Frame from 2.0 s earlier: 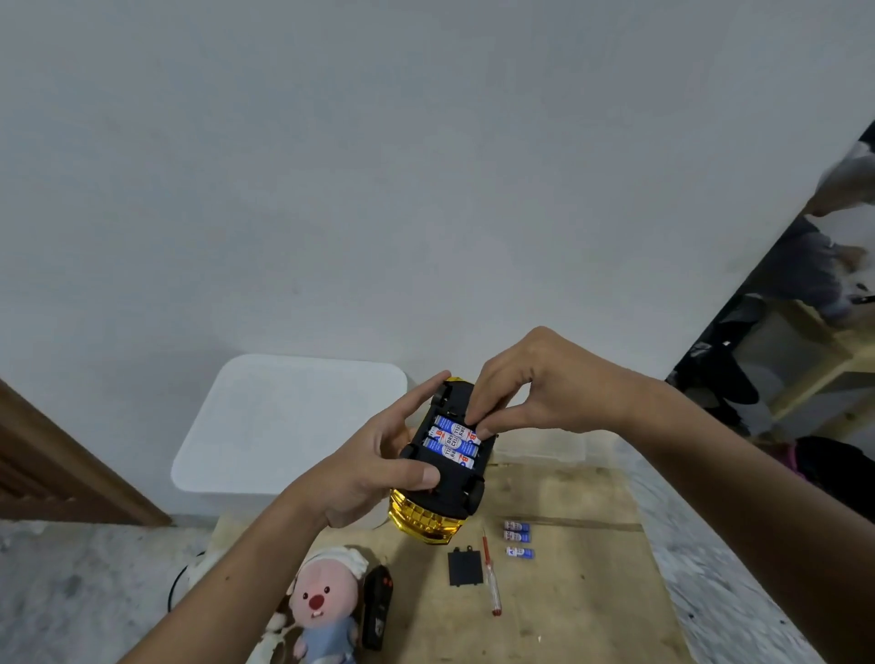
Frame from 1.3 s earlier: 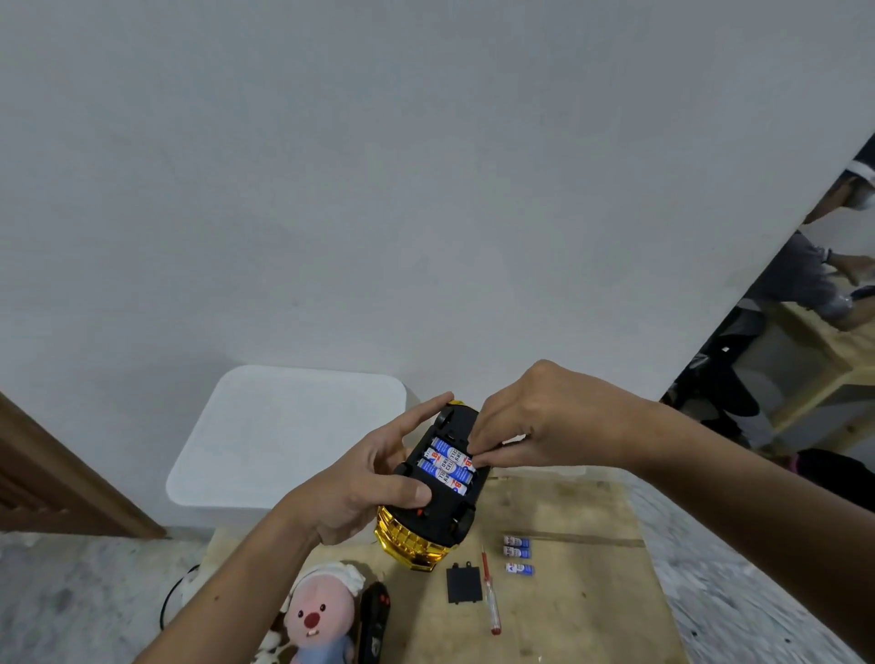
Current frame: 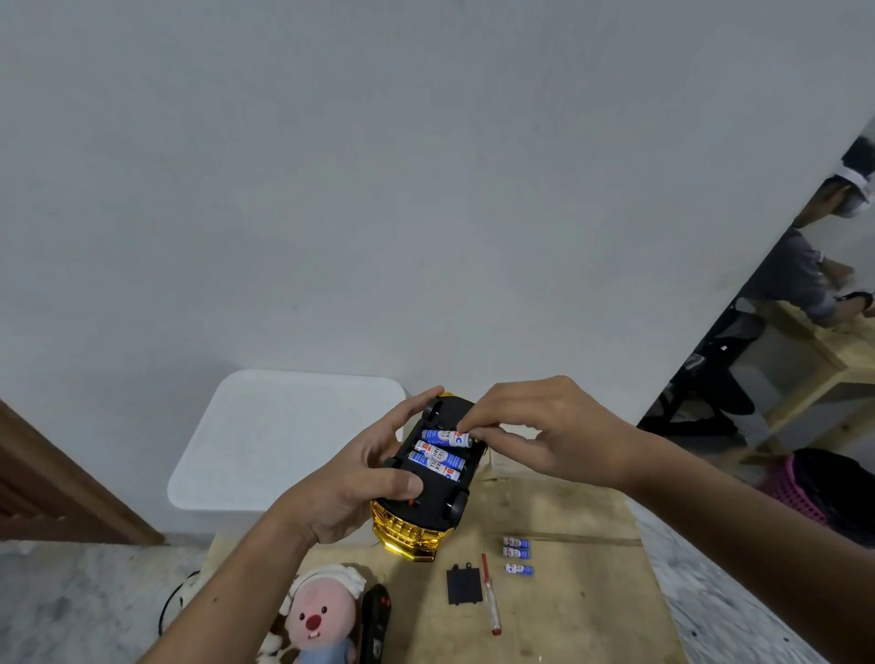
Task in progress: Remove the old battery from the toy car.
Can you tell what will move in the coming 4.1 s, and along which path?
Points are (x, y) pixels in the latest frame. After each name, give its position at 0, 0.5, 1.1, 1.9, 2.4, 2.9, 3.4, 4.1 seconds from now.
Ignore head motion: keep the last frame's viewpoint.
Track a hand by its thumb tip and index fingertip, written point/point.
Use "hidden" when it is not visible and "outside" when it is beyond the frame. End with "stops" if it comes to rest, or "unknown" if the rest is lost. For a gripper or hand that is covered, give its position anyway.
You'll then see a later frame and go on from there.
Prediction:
gold and black toy car: (429, 475) (433, 470) (438, 463) (432, 462) (433, 481) (433, 495) (435, 495) (435, 473)
blue and white AA battery: (447, 438) (448, 430) (447, 415) (481, 394) (454, 415) (443, 431) (442, 429) (433, 421)
blue and white AA battery: (439, 456) (439, 451) (443, 444) (435, 448) (440, 458) (444, 471) (446, 448) (448, 418)
left hand: (428, 490)/(443, 401) (428, 489)/(440, 394) (439, 487)/(440, 383) (434, 500)/(420, 376) (438, 504)/(432, 391) (436, 506)/(442, 410) (435, 499)/(441, 404) (437, 486)/(442, 388)
right hand: (478, 426)/(463, 415) (475, 413)/(450, 411) (459, 420)/(444, 399) (456, 396)/(443, 408) (433, 425)/(414, 435) (440, 436)/(413, 455) (432, 450)/(412, 451) (427, 433)/(401, 423)

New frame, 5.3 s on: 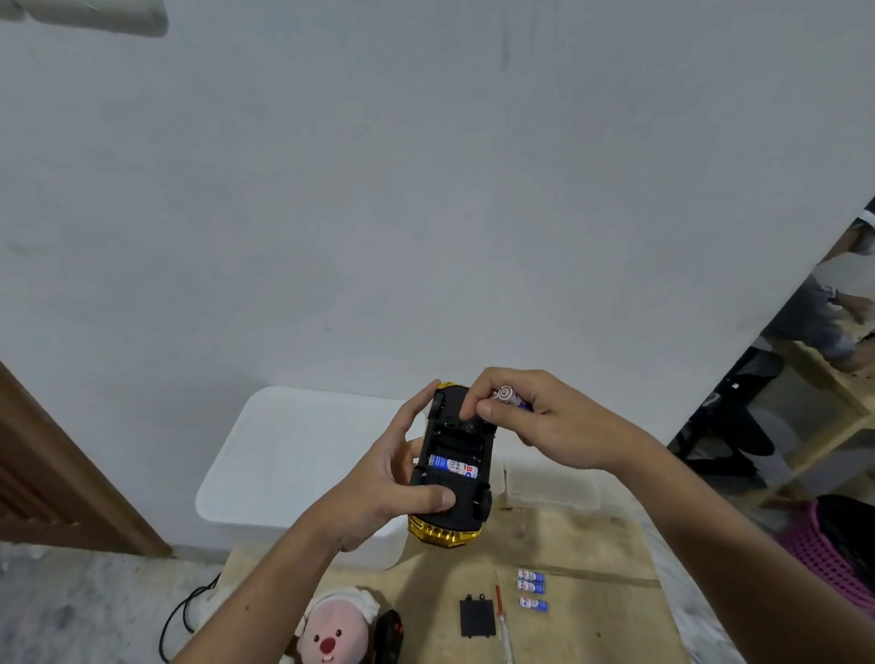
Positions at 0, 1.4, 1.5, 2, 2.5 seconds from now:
gold and black toy car: (453, 464) (419, 406) (422, 405) (434, 414) (446, 427)
blue and white AA battery: (520, 403) (502, 412) (502, 414) (513, 414) (533, 418)
blue and white AA battery: (505, 396) (494, 407) (495, 407) (504, 407) (519, 415)
blue and white AA battery: (453, 467) (434, 420) (436, 421) (451, 427) (515, 393)
left hand: (452, 499)/(441, 390) (459, 457)/(381, 357) (461, 457)/(381, 357) (465, 468)/(399, 360) (468, 480)/(407, 369)
right hand: (486, 403)/(472, 416) (464, 418)/(454, 402) (467, 421)/(455, 400) (465, 419)/(463, 411) (511, 366)/(490, 380)

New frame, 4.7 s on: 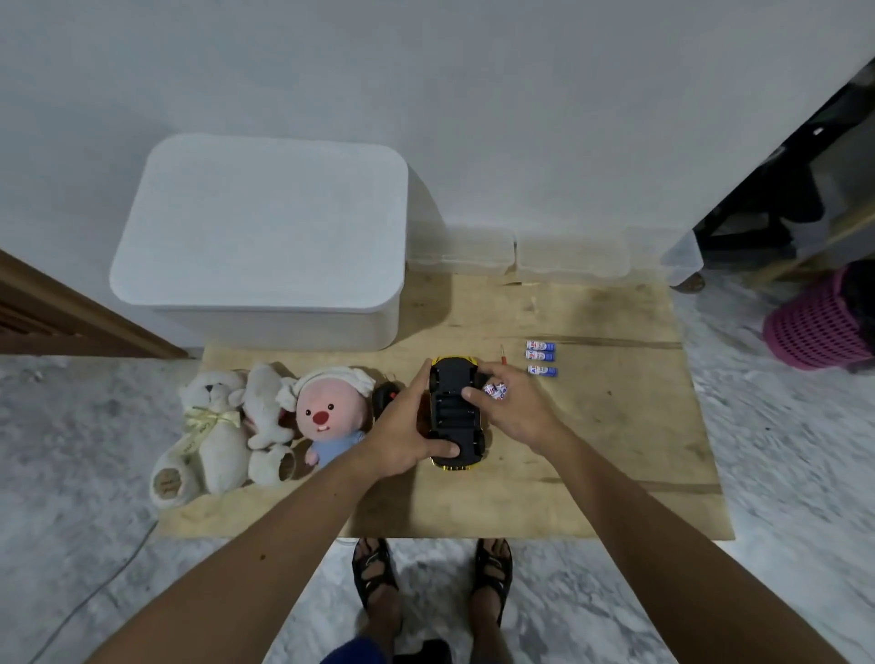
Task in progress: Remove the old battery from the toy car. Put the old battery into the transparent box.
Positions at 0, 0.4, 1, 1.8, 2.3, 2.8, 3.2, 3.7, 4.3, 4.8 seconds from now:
blue and white AA battery: (499, 392) (502, 394) (642, 315) (681, 307) (677, 306) (668, 308) (684, 303) (716, 281) (667, 261) hidden
blue and white AA battery: (492, 389) (495, 391) (635, 311) (673, 302) (670, 302) (663, 304) (679, 299) (708, 274) (654, 263) hidden
blue and white AA battery: hidden hidden (625, 335) (659, 314) (657, 311) (672, 296) (684, 284) (699, 268) (642, 269) hidden
transparent box lid: (664, 251) (664, 251) (664, 251) (664, 251) (670, 251) (668, 251) (675, 245) (689, 222) (688, 213) (691, 213)
left hand: (457, 457)/(432, 362) (468, 454)/(419, 357) (562, 324)/(549, 261) (643, 273)/(651, 250) (634, 273)/(639, 258) (631, 275)/(635, 258) (646, 267)/(647, 252) (664, 222)/(664, 217) (659, 212)/(660, 210) (658, 215)/(661, 211)
right hand: (465, 391)/(465, 369) (467, 388)/(470, 364) (615, 318)/(618, 292) (661, 295)/(667, 284) (664, 292)/(660, 287) (671, 279)/(661, 283) (671, 290)/(671, 275) (691, 283)/(697, 263) (653, 272)/(645, 259) (661, 262)/(663, 249)

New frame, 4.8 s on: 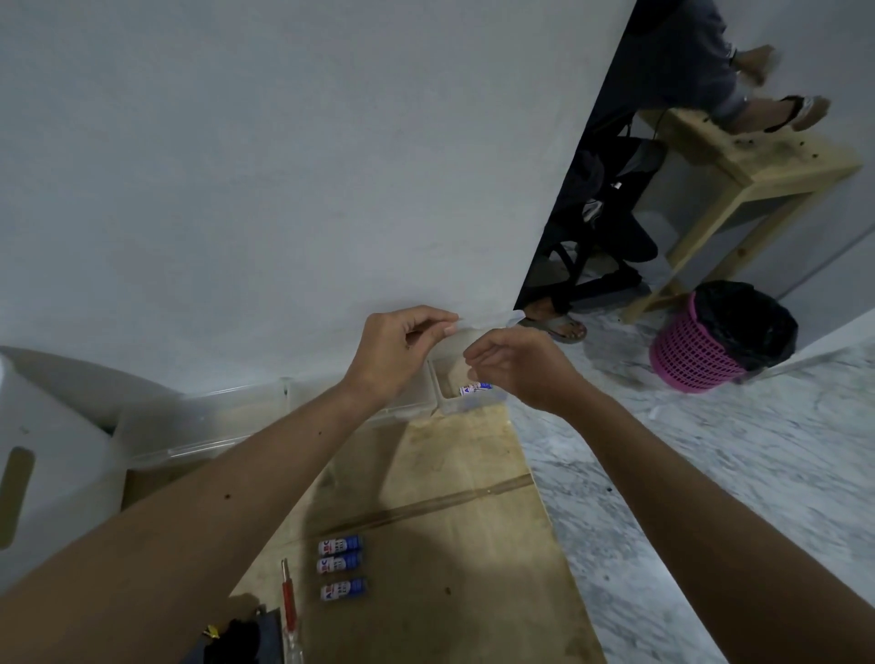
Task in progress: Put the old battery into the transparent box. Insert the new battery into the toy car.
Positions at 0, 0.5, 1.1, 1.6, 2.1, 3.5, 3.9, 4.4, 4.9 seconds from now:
gold and black toy car: outside outside outside outside outside outside (145, 637) (142, 602) (156, 597)
transparent box lid: (479, 322) (470, 356) (474, 365) (474, 359) (459, 371) stops
left hand: (447, 327)/(451, 321) (450, 377)/(452, 367) (447, 401)/(443, 391) (452, 397)/(450, 383) (317, 441)/(308, 401) outside/(145, 624) outside/(88, 529) (99, 640)/(87, 501) (116, 638)/(100, 502)
right hand: (474, 378)/(472, 362) (500, 368)/(493, 354) (485, 404)/(491, 368) (489, 400)/(494, 364) (394, 469)/(405, 416) outside (183, 615)/(201, 588) (327, 612)/(310, 546) (332, 611)/(317, 563)

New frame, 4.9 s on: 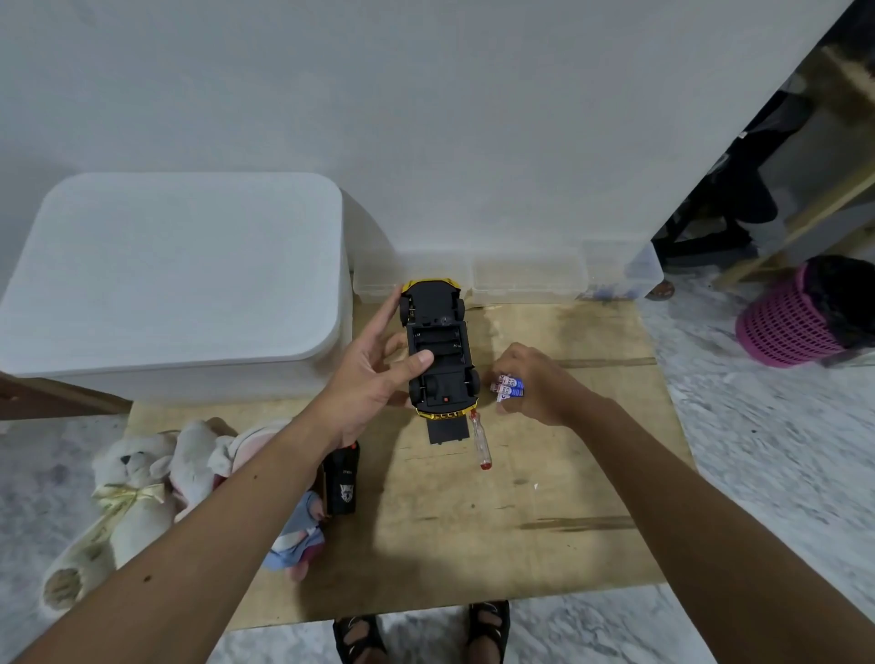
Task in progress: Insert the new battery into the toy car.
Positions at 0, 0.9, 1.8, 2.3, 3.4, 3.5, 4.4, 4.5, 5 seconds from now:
gold and black toy car: (439, 348) (434, 342) (427, 279) (426, 268) (411, 265) (412, 267) (409, 255) (411, 251) (408, 244)
blue and white AA battery: (510, 382) (530, 354) (443, 256) (445, 251) (415, 253) (412, 256) (409, 242) (411, 238) (399, 229)
blue and white AA battery: (510, 390) (538, 339) (513, 253) (514, 245) (492, 243) (488, 241) (453, 213) (446, 216) (422, 212)
blue and white AA battery: (506, 396) (547, 333) (523, 257) (528, 247) hidden hidden (487, 212) (480, 208) (480, 210)
left hand: (431, 356)/(402, 287) (424, 354)/(397, 278) (416, 282)/(377, 212) (412, 269)/(381, 201) (395, 266)/(361, 185) (398, 267)/(358, 180) (403, 292)/(359, 169) (407, 298)/(364, 168) (404, 324)/(359, 163)
right hand: (499, 415)/(488, 384) (527, 334)/(515, 333) (469, 245)/(463, 236) (466, 241)/(467, 231) (448, 241)/(447, 241) (445, 241)/(446, 244) (469, 221)/(441, 191) (462, 214)/(436, 189) (432, 214)/(405, 185)

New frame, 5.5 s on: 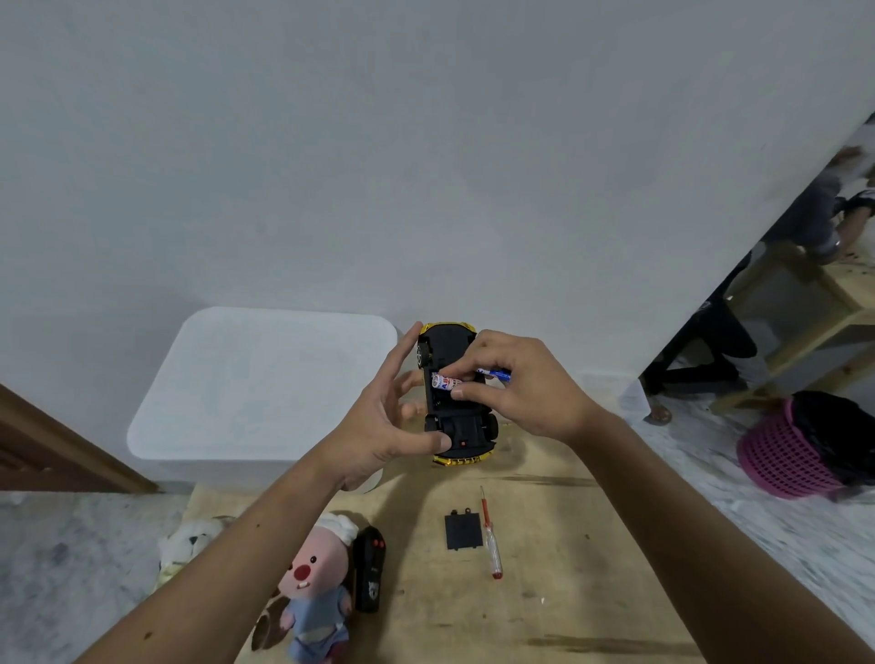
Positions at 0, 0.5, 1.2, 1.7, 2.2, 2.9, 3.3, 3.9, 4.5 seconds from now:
gold and black toy car: (457, 394) (461, 399) (463, 402) (447, 387) (443, 379) (438, 377) (436, 371) (440, 377) (428, 392)
blue and white AA battery: hidden hidden (455, 387) (444, 370) (439, 363) (434, 360) (432, 356) (436, 363) (423, 378)
blue and white AA battery: (448, 383) (452, 392) (457, 401) (447, 384) (438, 375) (436, 374) (435, 368) (437, 376) (425, 389)
blue and white AA battery: (495, 374) (481, 384) (495, 383) (485, 361) (451, 378) (439, 386) (437, 380) (439, 389) (428, 401)
left hand: (449, 447)/(428, 329) (448, 453)/(431, 333) (456, 455)/(435, 339) (445, 439)/(414, 329) (440, 431)/(410, 321) (437, 428)/(405, 319) (434, 422)/(402, 314) (435, 429)/(409, 322) (421, 440)/(395, 343)
right hand: (454, 389)/(444, 373) (455, 391)/(437, 384) (455, 401)/(459, 394) (490, 365)/(468, 354) (468, 380)/(467, 365) (457, 387)/(457, 376) (458, 377)/(461, 360) (460, 386)/(463, 380) (470, 496)/(466, 479)

